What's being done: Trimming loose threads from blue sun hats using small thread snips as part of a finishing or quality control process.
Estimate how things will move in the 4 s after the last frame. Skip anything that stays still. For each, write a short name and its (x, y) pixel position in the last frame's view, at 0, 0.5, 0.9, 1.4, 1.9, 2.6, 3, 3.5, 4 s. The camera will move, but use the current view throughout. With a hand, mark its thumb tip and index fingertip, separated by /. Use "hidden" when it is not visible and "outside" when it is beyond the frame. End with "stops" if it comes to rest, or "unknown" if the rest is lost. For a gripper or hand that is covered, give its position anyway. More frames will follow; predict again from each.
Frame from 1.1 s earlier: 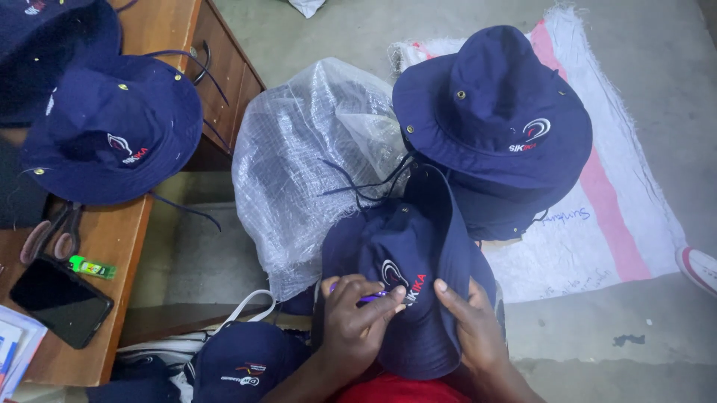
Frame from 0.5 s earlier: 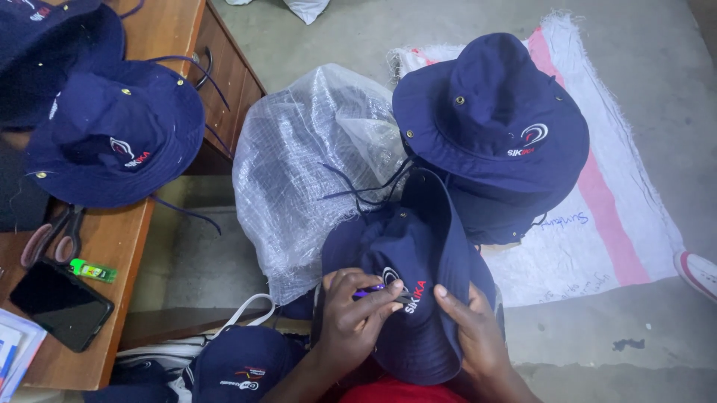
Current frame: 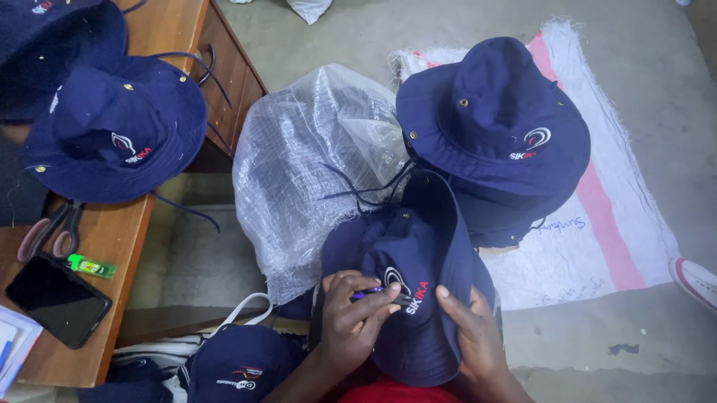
navy sun hat with SIKIKA logo: (406, 274) (407, 274) (407, 275) (407, 276) (468, 283) (404, 287) (411, 287) (397, 284) (400, 278)
purple thread snips: (375, 293) (377, 291) (379, 290) (382, 292) (415, 282) (39, 353) (53, 324) stops
green lighter: (91, 266) (91, 266) (91, 266) (91, 266) (91, 266) hidden hidden (330, 328) (389, 286)
left hand: (398, 302)/(397, 287) (397, 302)/(399, 286) (401, 301)/(402, 288) (402, 300)/(402, 289) (422, 279)/(419, 261) (101, 286)/(87, 287) (142, 256)/(112, 260) (296, 327)/(308, 313) (377, 299)/(384, 275)
right hand: (438, 288)/(429, 269) (439, 288)/(430, 268) (439, 289)/(430, 273) (437, 292)/(428, 275) (500, 325)/(516, 305) (441, 346)/(446, 297) (445, 327)/(450, 276) (407, 320)/(419, 283) (413, 316)/(420, 279)

